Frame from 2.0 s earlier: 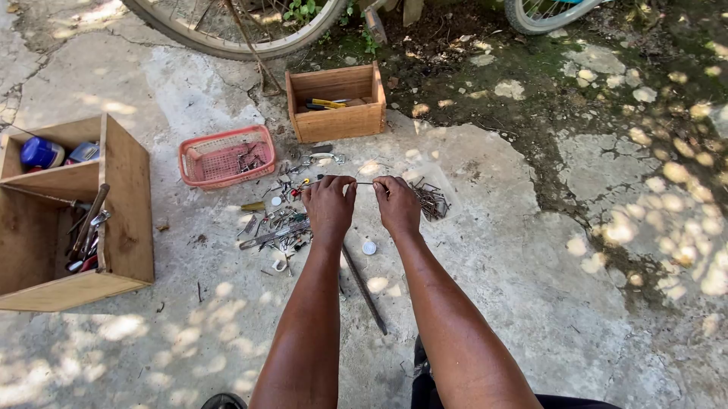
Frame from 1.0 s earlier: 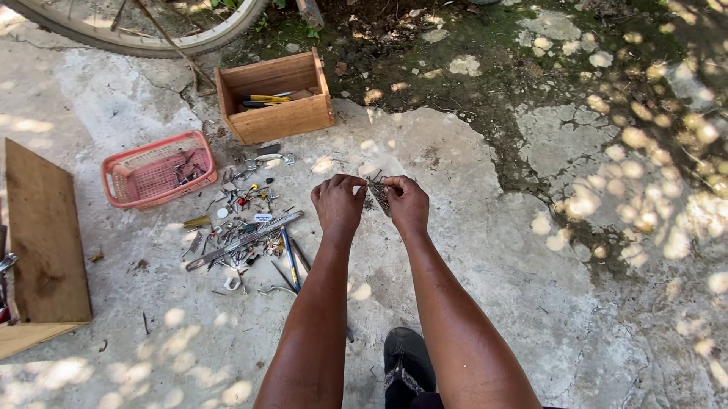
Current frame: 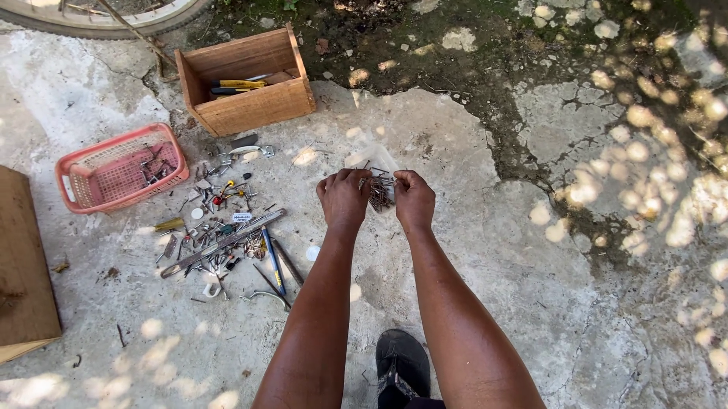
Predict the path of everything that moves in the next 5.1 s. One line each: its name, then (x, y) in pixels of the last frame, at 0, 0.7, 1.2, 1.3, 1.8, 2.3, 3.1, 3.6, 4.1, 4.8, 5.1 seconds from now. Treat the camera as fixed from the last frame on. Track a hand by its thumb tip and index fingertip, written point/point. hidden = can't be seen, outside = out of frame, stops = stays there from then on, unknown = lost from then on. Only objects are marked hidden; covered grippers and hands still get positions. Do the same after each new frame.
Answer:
left hand: (371, 182)/(367, 174) (304, 196)/(299, 188) (212, 238)/(205, 230) (202, 244)/(192, 236) (221, 240)/(211, 233) (229, 218)/(221, 210) (219, 212)/(209, 204) (214, 186)/(210, 179) (216, 187)/(216, 182) (198, 184)/(198, 178) (185, 184)/(182, 179)
right hand: (396, 182)/(397, 173) (318, 189)/(320, 181) (237, 224)/(238, 213) (230, 229)/(231, 217) (249, 224)/(250, 215) (263, 205)/(263, 198) (237, 205)/(238, 198) (227, 183)/(228, 177) (229, 187)/(229, 180) (208, 182)/(212, 174) (197, 180)/(200, 174)

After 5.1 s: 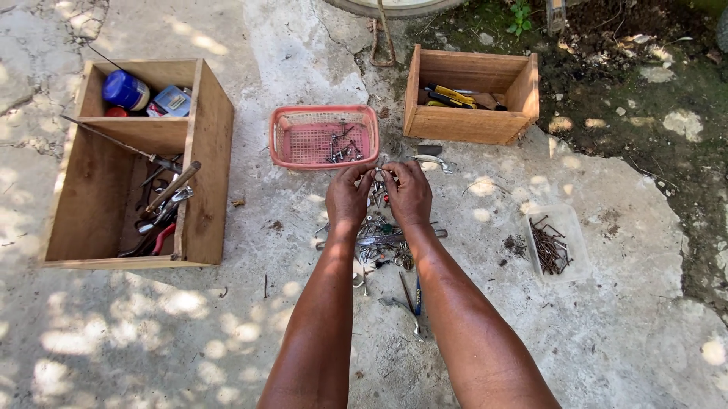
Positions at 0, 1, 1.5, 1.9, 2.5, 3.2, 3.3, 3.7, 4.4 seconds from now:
short silver bolt: (379, 170) (342, 154) (334, 149) (339, 157) hidden hidden hidden hidden hidden
left hand: (373, 172)/(370, 165) (335, 158)/(333, 148) (330, 152)/(325, 148) (331, 159)/(325, 152) (372, 208)/(367, 198) (381, 247)/(373, 239) (378, 252)/(373, 241) (374, 258)/(369, 249) (370, 260)/(368, 255)
right hand: (383, 172)/(387, 167) (346, 158)/(352, 154) (338, 151)/(343, 150) (349, 158)/(354, 154) (378, 201)/(382, 194) (383, 245)/(383, 236) (381, 247)/(383, 238) (376, 254)/(379, 243) (377, 256)/(381, 249)

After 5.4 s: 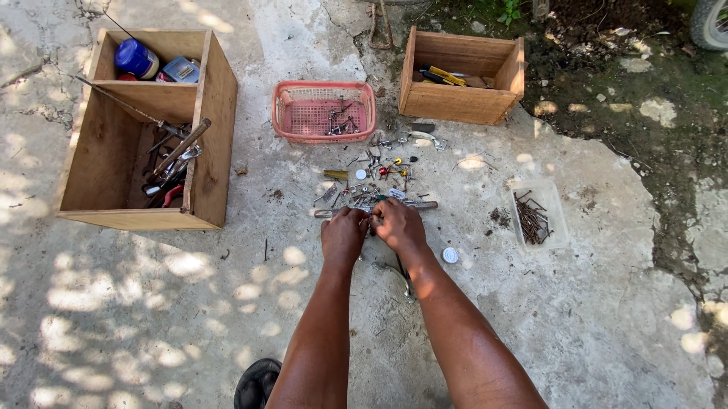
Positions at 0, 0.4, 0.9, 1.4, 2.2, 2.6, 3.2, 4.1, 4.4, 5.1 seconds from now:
small silver screw: hidden (373, 200) (363, 171) (346, 160) (340, 131) (338, 128) (340, 123) hidden hidden hidden
left hand: (368, 221)/(365, 218) (369, 204)/(366, 200) (358, 177)/(355, 173) (346, 168)/(343, 160) (338, 140)/(334, 133) (336, 135)/(331, 131) (331, 127)/(328, 120) (357, 173)/(353, 163) (371, 197)/(368, 188) (400, 213)/(402, 205)
right hand: (373, 218)/(378, 212) (378, 203)/(381, 197) (367, 177)/(370, 171) (348, 161)/(352, 156) (343, 137)/(344, 132) (341, 132)/(345, 129) (348, 124)/(351, 121) (370, 172)/(374, 168) (396, 192)/(399, 187) (417, 218)/(421, 210)

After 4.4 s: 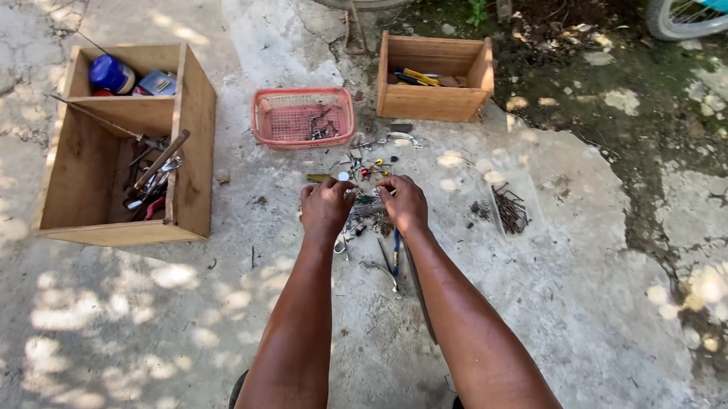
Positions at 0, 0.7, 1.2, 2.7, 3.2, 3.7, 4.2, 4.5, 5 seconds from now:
thin dark screw: hidden hidden hidden hidden hidden (367, 194) (369, 189) (363, 180) (339, 161)
flat steel ruler: (364, 208) (364, 208) (357, 209) (361, 233) stops
left hand: (354, 196)/(351, 188) (384, 210)/(386, 202) (381, 205)/(378, 194) (349, 209)/(345, 199) (360, 210)/(353, 196) (364, 199)/(361, 194) (365, 192)/(359, 189) (358, 186)/(353, 179) (334, 168)/(328, 159)
right hand: (379, 189)/(381, 184) (401, 214)/(404, 206) (392, 201)/(392, 194) (375, 210)/(375, 201) (369, 205)/(371, 200) (370, 197)/(370, 194) (374, 193)/(378, 189) (368, 185)/(371, 181) (345, 162)/(350, 156)

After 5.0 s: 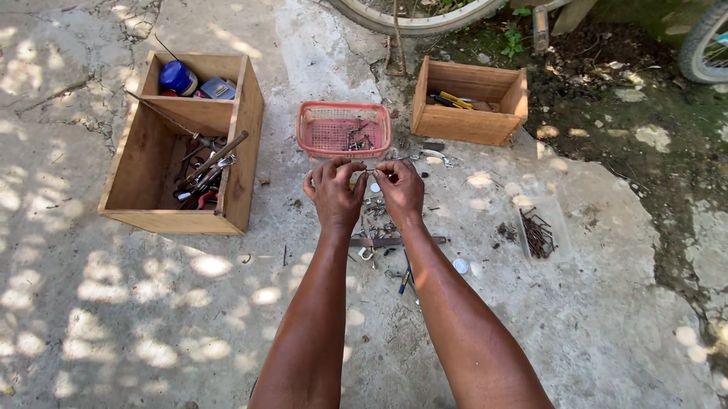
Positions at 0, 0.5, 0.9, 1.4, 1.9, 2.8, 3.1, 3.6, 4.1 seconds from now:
thin dark screw: (371, 170) (360, 152) (356, 144) (352, 138) hidden hidden hidden hidden hidden
left hand: (366, 176)/(361, 167) (355, 160)/(351, 153) (351, 149)/(348, 143) (347, 145)/(346, 140) (355, 152)/(352, 142) (359, 190)/(357, 183) (349, 200)/(343, 193) (344, 214)/(335, 213) (338, 214)/(332, 216)
right hand: (376, 172)/(381, 167) (365, 154)/(368, 152) (361, 144)/(364, 144) (357, 140)/(359, 141) (365, 146)/(367, 145) (370, 189)/(371, 184) (355, 201)/(356, 194) (349, 210)/(349, 205) (354, 210)/(348, 205)

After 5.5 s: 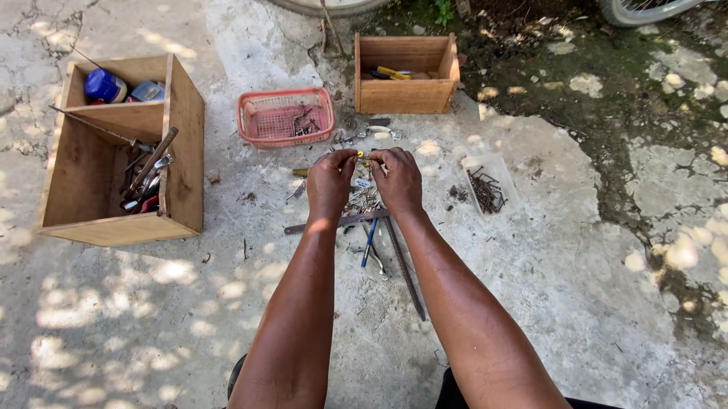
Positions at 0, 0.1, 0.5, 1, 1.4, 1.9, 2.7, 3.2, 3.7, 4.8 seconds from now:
long thin nail: (363, 158) (367, 157) (397, 154) (443, 156) (472, 157) (486, 169) hidden hidden hidden hidden
left hand: (356, 156)/(353, 151) (360, 157)/(357, 153) (390, 154)/(386, 149) (436, 155)/(430, 152) (465, 156)/(461, 153) (478, 166)/(474, 163) (470, 170)/(467, 163) (407, 169)/(403, 162) (335, 185)/(329, 179) (323, 201)/(323, 202)
right hand: (371, 163)/(373, 157) (377, 163)/(379, 156) (405, 159)/(410, 155) (449, 162)/(454, 159) (479, 164)/(484, 163) (492, 174)/(494, 172) (487, 178)/(491, 177) (421, 168)/(426, 165) (347, 181)/(351, 174) (342, 206)/(342, 198)

